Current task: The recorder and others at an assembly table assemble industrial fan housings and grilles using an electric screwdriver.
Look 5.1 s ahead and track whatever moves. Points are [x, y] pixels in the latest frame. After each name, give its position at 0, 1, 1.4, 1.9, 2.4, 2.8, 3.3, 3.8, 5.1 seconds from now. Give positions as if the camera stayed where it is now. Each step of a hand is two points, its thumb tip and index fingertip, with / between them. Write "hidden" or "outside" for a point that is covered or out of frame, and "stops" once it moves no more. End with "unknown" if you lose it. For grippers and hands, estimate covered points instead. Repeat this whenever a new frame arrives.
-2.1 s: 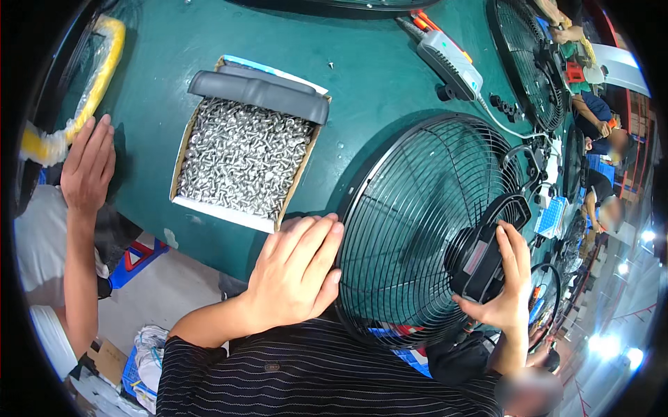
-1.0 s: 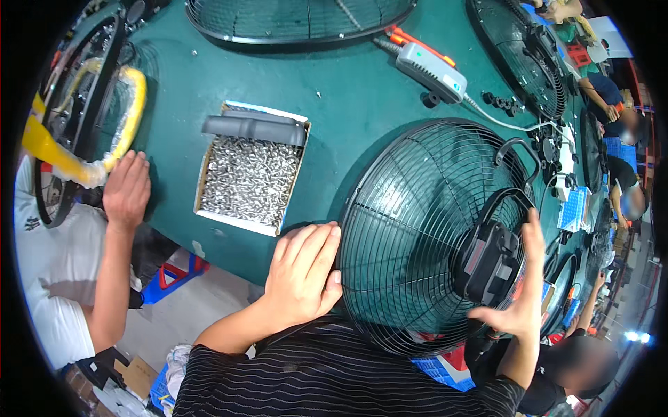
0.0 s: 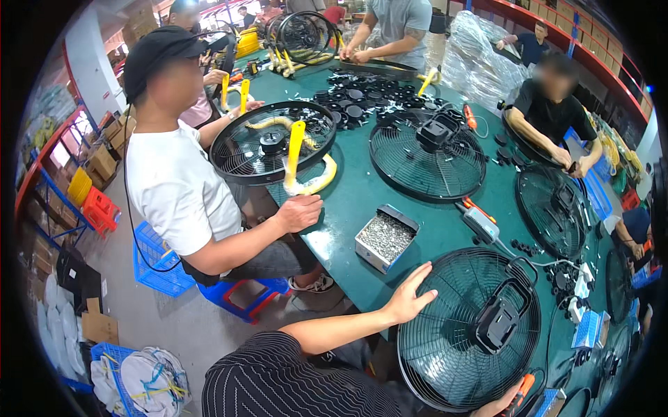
black wire fan grille with motor housing: [470, 328] [476, 327] [478, 327] [477, 324] [462, 316] stops
orange and black electric screwdriver: [522, 392] [522, 392] [522, 392] [522, 392] [522, 392] [523, 389] [522, 390] [563, 406] [478, 379]
left hand: [433, 295]/[429, 267] [384, 255]/[387, 237] [378, 249]/[378, 231] [383, 254]/[382, 239] [414, 289]/[417, 260] [388, 252]/[385, 241] [391, 247]/[390, 243] [388, 233]/[390, 230] [428, 354]/[424, 362]
right hand: [518, 385]/[527, 377] [455, 400]/[507, 377] [450, 402]/[504, 377] [449, 404]/[500, 379] [507, 394]/[528, 388] [519, 386]/[525, 389] [514, 391]/[521, 401] [559, 398]/[549, 402] outside

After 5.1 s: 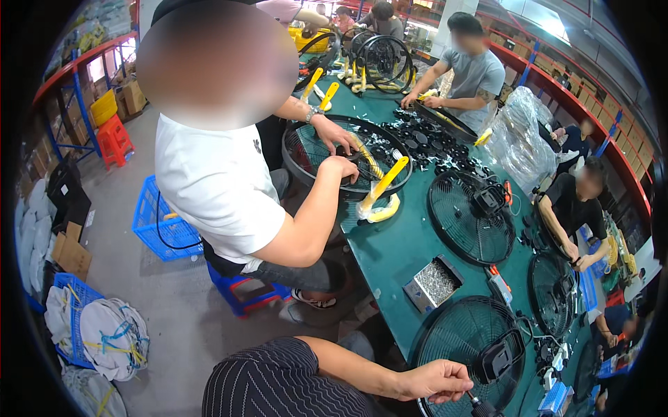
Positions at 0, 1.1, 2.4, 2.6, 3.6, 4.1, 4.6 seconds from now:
orange and black electric screwdriver: [486, 411] outside outside outside outside outside [546, 413]
small silver screw: [467, 393] [478, 401] [535, 410] [513, 414] [509, 411] [509, 409] hidden
left hand: [470, 383]/[462, 390] [474, 402]/[474, 399] [511, 401]/[509, 413] [502, 403]/[496, 414] [498, 406]/[493, 410] stops

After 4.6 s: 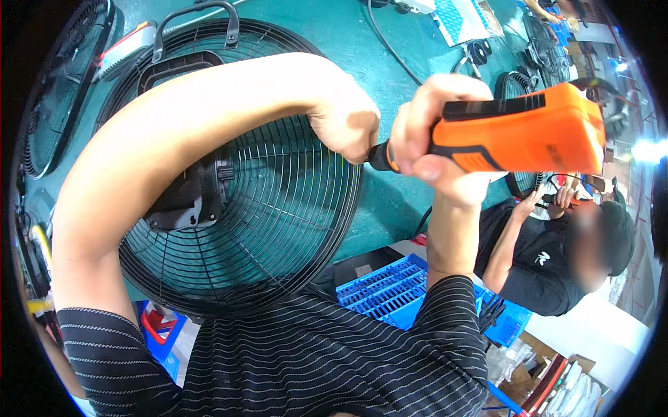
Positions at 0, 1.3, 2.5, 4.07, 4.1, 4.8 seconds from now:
black wire fan grille with motor housing: [238, 182] [187, 167] [212, 196] stops
orange and black electric screwdriver: [491, 138] [459, 239] [455, 246] [437, 351] [437, 349] [398, 331]
small silver screw: hidden hidden hidden [325, 296] [325, 294] [288, 279]
left hand: [354, 158]/[358, 153] [222, 295]/[199, 261] [66, 243]/[62, 235] [315, 296]/[329, 293] [316, 295]/[330, 290] [299, 272]/[323, 253]
right hand: [408, 160]/[422, 82] [440, 223]/[468, 199] [448, 228]/[475, 197] [452, 377]/[498, 342] [453, 374]/[498, 337] [387, 343]/[450, 314]

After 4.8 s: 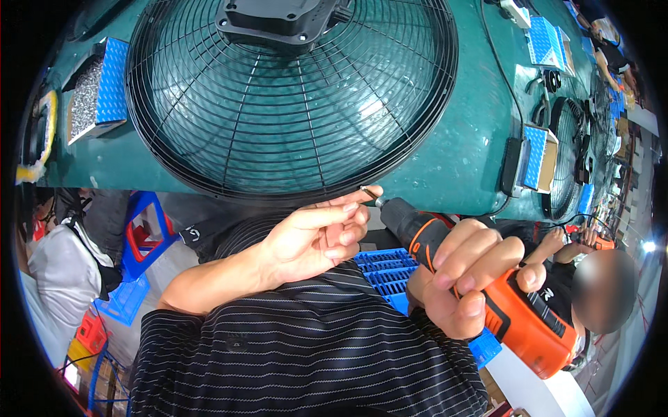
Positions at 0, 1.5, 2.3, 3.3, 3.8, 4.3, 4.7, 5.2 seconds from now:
black wire fan grille with motor housing: [290, 73] [269, 79] [305, 35] stops
orange and black electric screwdriver: [485, 287] [463, 275] [521, 224] [540, 227] [517, 387] [494, 406] [498, 396] [481, 359]
small silver screw: [363, 189] [323, 188] hidden hidden hidden hidden hidden hidden
small silver screw: hidden hidden hidden hidden [266, 173] [278, 186] [285, 186] [306, 221]
left hand: [350, 202]/[376, 193] [225, 201]/[206, 140] [260, 193]/[275, 140] [91, 85]/[89, 82] [200, 227]/[191, 220] [233, 254]/[233, 244] [239, 251]/[247, 241] [265, 261]/[276, 250]
right hand: [467, 301]/[547, 272] [397, 292]/[450, 266] [512, 194]/[551, 177] [540, 200]/[562, 187] [521, 408]/[592, 342] outside/[568, 356] [510, 412]/[567, 350] [483, 389]/[540, 317]

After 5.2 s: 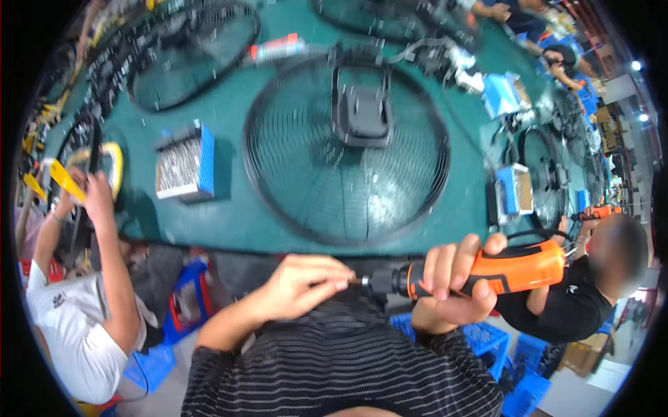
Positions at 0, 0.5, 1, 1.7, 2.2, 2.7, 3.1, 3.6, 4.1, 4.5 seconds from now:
black wire fan grille with motor housing: [347, 146] [347, 146] [338, 166] [335, 169] [338, 161] [349, 152] [357, 151] [344, 157] stops
orange and black electric screwdriver: [475, 273] [436, 271] [415, 253] [389, 251] [402, 245] [475, 222] [470, 185] [496, 232] [491, 237] [485, 271]
small silver screw: [352, 280] [361, 252] [362, 250] [363, 249] [362, 248] [353, 245] hidden hidden hidden hidden
left hand: [342, 286]/[349, 278] [353, 248]/[337, 214] [339, 252]/[330, 201] [338, 256]/[332, 200] [338, 254]/[331, 200] [261, 130]/[242, 115] [283, 200]/[251, 180] [191, 162]/[190, 155] [188, 165]/[186, 158] [342, 272]/[350, 263]
right hand: [486, 289]/[495, 244] [419, 298]/[453, 255] [388, 280]/[418, 233] [370, 282]/[377, 236] [379, 278]/[381, 239] [464, 210]/[467, 202] [462, 169]/[462, 168] [483, 215]/[493, 204] [478, 223]/[495, 209] [520, 277]/[532, 237]

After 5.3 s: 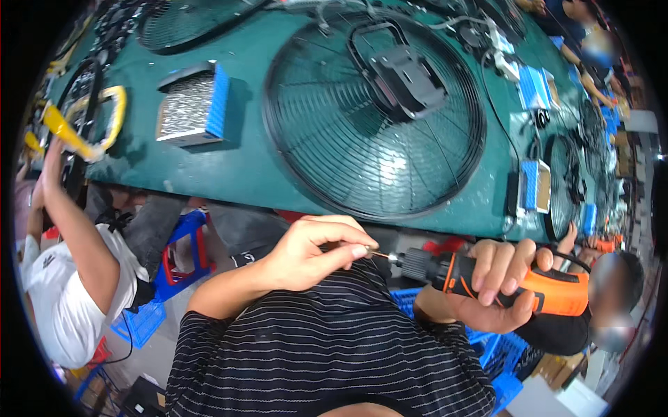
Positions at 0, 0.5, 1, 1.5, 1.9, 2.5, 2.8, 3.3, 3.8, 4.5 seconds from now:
black wire fan grille with motor housing: [376, 113] [376, 113] [376, 113] [360, 126] [356, 127] [356, 124] [359, 121] [376, 119] [373, 111] [373, 111]
orange and black electric screwdriver: [496, 279] [487, 272] [452, 265] [426, 258] [404, 249] [412, 234] [473, 218] [480, 209] [516, 196] [505, 220]
small silver screw: [371, 251] [361, 259] [365, 224] [369, 226] [373, 226] [373, 225] [369, 220] [369, 220] hidden hidden
left hand: [360, 251]/[374, 247] [359, 251]/[372, 250] [355, 219]/[353, 181] [332, 219]/[335, 157] [333, 220]/[339, 161] [332, 220]/[342, 161] [328, 185]/[306, 119] [294, 78]/[269, 59] [196, 113]/[194, 91] [194, 112]/[192, 107]
right hand: [537, 299]/[554, 252] [527, 298]/[543, 244] [419, 290]/[470, 256] [389, 276]/[436, 241] [369, 273]/[400, 239] [382, 271]/[376, 256] [496, 257]/[504, 221] [464, 205]/[467, 194] [505, 180]/[517, 166] [481, 205]/[503, 193]

